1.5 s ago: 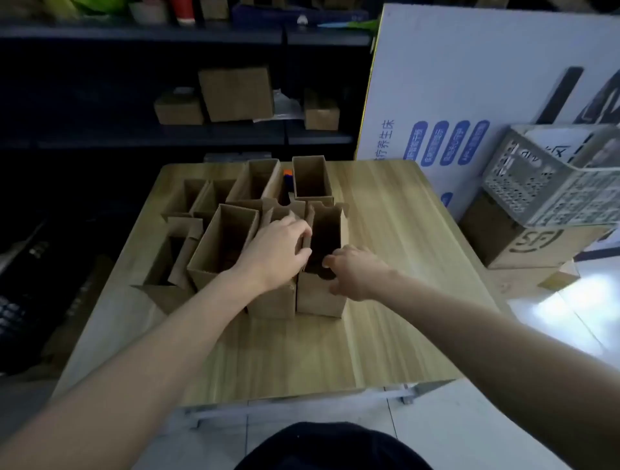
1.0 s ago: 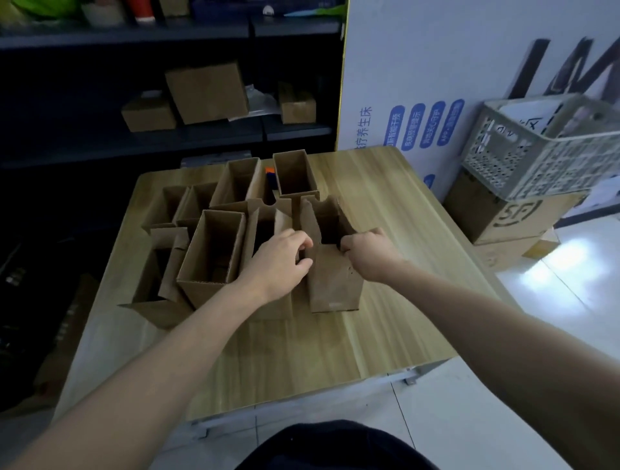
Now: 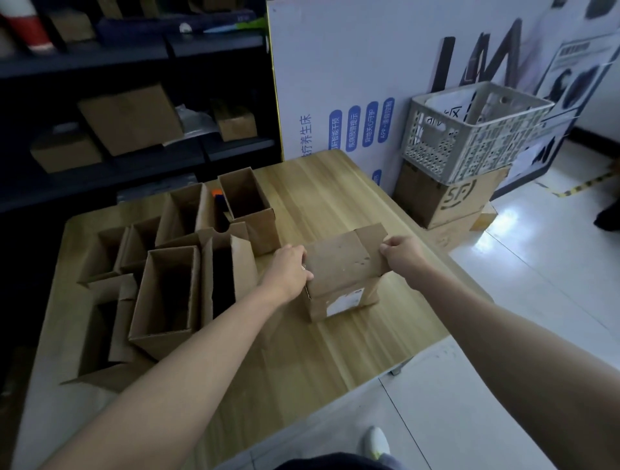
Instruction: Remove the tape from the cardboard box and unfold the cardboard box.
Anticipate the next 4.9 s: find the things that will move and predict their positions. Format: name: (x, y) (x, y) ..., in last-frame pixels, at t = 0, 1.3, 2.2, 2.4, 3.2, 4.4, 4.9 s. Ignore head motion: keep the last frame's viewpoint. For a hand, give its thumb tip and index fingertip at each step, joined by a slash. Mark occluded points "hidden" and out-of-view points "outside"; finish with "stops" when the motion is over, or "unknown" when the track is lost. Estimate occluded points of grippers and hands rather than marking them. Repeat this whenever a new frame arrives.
cardboard box with white label: (346, 271) (333, 265) (346, 263) (356, 259) (380, 272) (378, 273) (390, 269)
strip of clear tape: hidden (309, 242) (325, 232) (336, 236) (359, 245) (342, 245) (294, 234)
left hand: (311, 271)/(304, 258) (299, 236)/(296, 240) (316, 221)/(310, 220) (315, 238)/(300, 241) (371, 246)/(341, 237) (335, 244)/(340, 253) (282, 239)/(281, 232)
right hand: (382, 243)/(377, 250) (333, 261)/(322, 214) (354, 257)/(334, 213) (372, 249)/(362, 213) (379, 279)/(370, 220) (379, 283)/(369, 229) (393, 278)/(382, 224)

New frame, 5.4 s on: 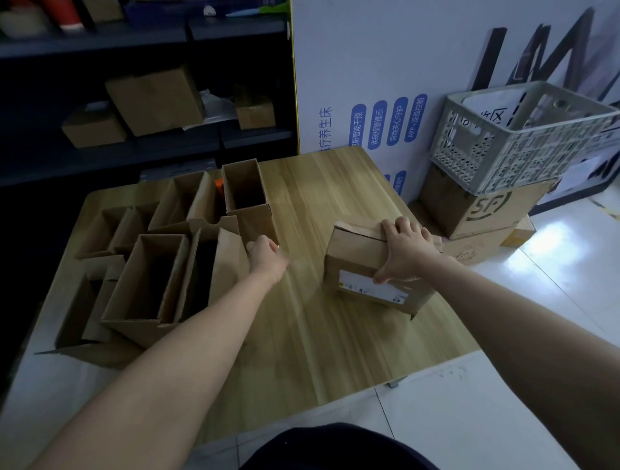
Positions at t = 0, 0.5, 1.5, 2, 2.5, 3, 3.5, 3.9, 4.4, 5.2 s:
cardboard box with white label: (378, 268) (386, 253) (387, 246) (383, 250) (376, 249) (370, 258) (367, 261) (365, 261) stops
strip of clear tape: (287, 260) (301, 271) (323, 288) (321, 289) (319, 289) (316, 294) (311, 292) (303, 301) (297, 294) (300, 301)
left hand: (285, 257)/(275, 249) (319, 281)/(288, 269) (304, 292)/(298, 284) unknown
right hand: (371, 281)/(380, 223) (377, 271)/(391, 210) (382, 263)/(388, 205) (378, 266)/(382, 209) (370, 264)/(378, 208) (362, 270)/(373, 217) (358, 271)/(371, 219) (355, 273)/(368, 221) (353, 271)/(366, 220) (345, 235)/(365, 214)

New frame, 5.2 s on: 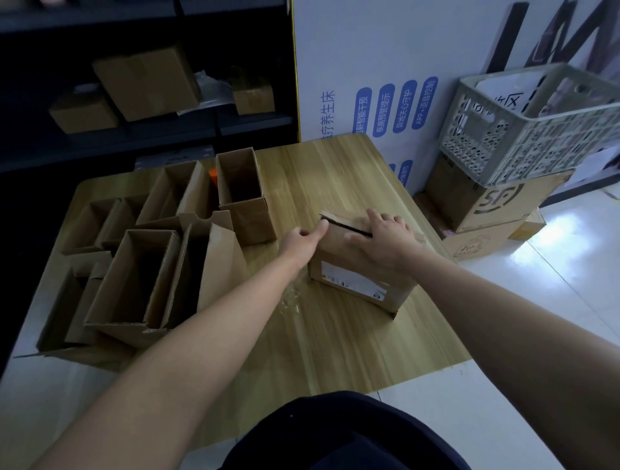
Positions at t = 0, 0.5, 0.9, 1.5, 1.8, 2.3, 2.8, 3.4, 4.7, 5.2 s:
cardboard box with white label: (362, 264) (364, 268) (369, 268) (378, 264) (373, 262) (376, 263) (373, 262) (365, 247) (346, 237) (354, 240)
left hand: (329, 217)/(312, 233) (340, 226)/(313, 232) (328, 231)/(320, 230) (320, 235)/(330, 225) (345, 242)/(322, 228) (345, 244)/(326, 230) (333, 232)/(328, 232) (385, 270)/(374, 260) (311, 242)/(304, 229) (318, 261)/(320, 249)
right hand: (344, 234)/(367, 210) (362, 236)/(368, 214) (355, 240)/(369, 224) (363, 246)/(369, 224) (357, 228)/(362, 240) (367, 225)/(362, 230) (370, 222)/(369, 232) (363, 213)/(369, 229) (378, 227)/(406, 212) (370, 277)/(366, 256)

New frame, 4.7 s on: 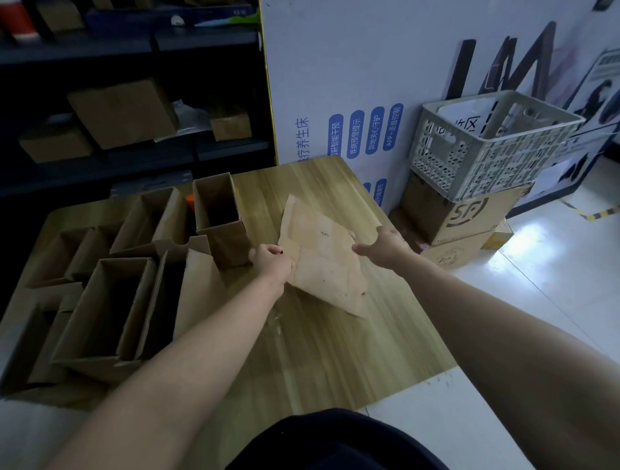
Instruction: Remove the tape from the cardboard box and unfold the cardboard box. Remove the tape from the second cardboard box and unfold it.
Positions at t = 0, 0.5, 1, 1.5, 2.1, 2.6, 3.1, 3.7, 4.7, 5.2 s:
cardboard box with white label: (322, 256) (331, 258) (341, 253) (341, 242) (333, 227) stops
plain brown cardboard box: (221, 219) (221, 219) (221, 219) (221, 219) (221, 219) (224, 215) (251, 176) (351, 229) (391, 285) (389, 286)
left hand: (289, 262)/(281, 250) (296, 281)/(299, 268) (306, 290)/(311, 280) (309, 284)/(319, 265) (265, 231)/(271, 219) (176, 228)/(186, 218) (240, 216)/(211, 181) (319, 240)/(309, 219) (365, 270)/(357, 258) (369, 278)/(352, 253)
right hand: (352, 245)/(378, 229) (348, 294)/(343, 273) (357, 290)/(348, 278) (364, 283)/(349, 272) (280, 233)/(276, 213) (236, 219)/(233, 219) (274, 149)/(273, 160) (382, 194)/(385, 203) (388, 295)/(390, 233) (389, 301)/(384, 239)

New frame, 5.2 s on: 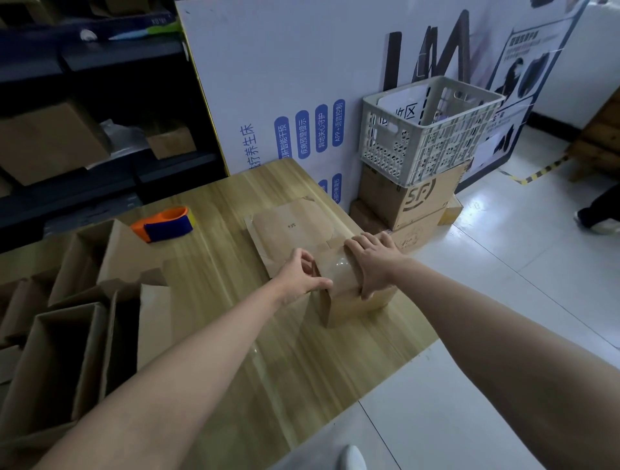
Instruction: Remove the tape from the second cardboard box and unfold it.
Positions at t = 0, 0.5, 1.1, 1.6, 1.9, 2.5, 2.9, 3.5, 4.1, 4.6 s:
plain brown cardboard box: (355, 284) (366, 289) (320, 272) (338, 280) (343, 286) (348, 293) (349, 291) (348, 291) (349, 290) (324, 281)
strip of clear tape: (339, 264) (322, 269) (299, 277) (309, 278) (315, 279) (327, 281) (330, 280) (330, 283) (316, 288) (308, 264)
left hand: (334, 281)/(314, 259) (344, 294)/(325, 255) (288, 256)/(298, 278) (284, 243)/(282, 246) (304, 277)/(300, 264) (314, 278)/(312, 280) (314, 275)/(318, 277) (319, 277)/(322, 278) (324, 262)/(313, 267) (298, 244)/(288, 250)
right hand: (357, 299)/(343, 238) (363, 265)/(361, 234) (336, 288)/(331, 230) (348, 290)/(331, 234) (351, 296)/(334, 239) (347, 309)/(337, 244) (348, 309)/(337, 244) (349, 307)/(337, 245) (349, 306)/(336, 247) (320, 299)/(307, 231)

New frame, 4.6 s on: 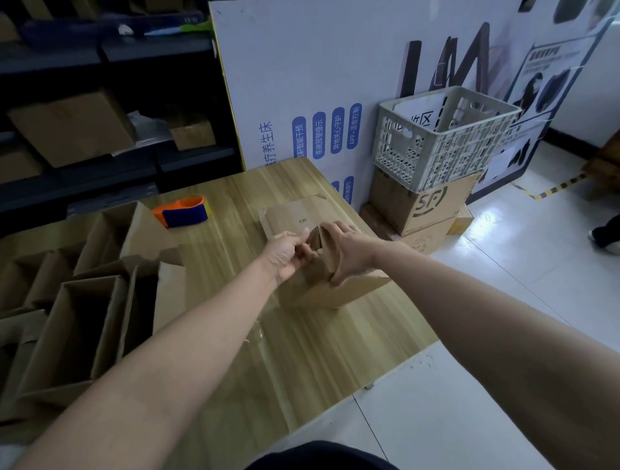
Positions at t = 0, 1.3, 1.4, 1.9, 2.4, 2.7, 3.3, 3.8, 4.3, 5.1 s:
plain brown cardboard box: (332, 271) (359, 285) (359, 285) (358, 285) (355, 286) (351, 281) (335, 263) (314, 273) (299, 279) (309, 283)
strip of clear tape: (318, 252) (331, 257) (333, 258) (345, 256) (301, 265) (264, 266) (253, 325) (251, 326) (241, 327) (241, 327)
left hand: (310, 232)/(300, 237) (310, 258)/(308, 252) (318, 257)/(316, 255) (341, 258)/(339, 251) (281, 257)/(275, 256) (238, 266)/(242, 263) (250, 321)/(250, 311) (250, 326)/(243, 317) (227, 314)/(230, 311) (279, 262)/(272, 258)
right hand: (327, 286)/(319, 222) (376, 299)/(369, 244) (366, 300)/(363, 244) (362, 299)/(360, 244) (362, 298)/(361, 248) (373, 297)/(362, 245) (354, 280)/(346, 224) (326, 288)/(317, 231) (310, 295)/(301, 242) (328, 261)/(337, 248)

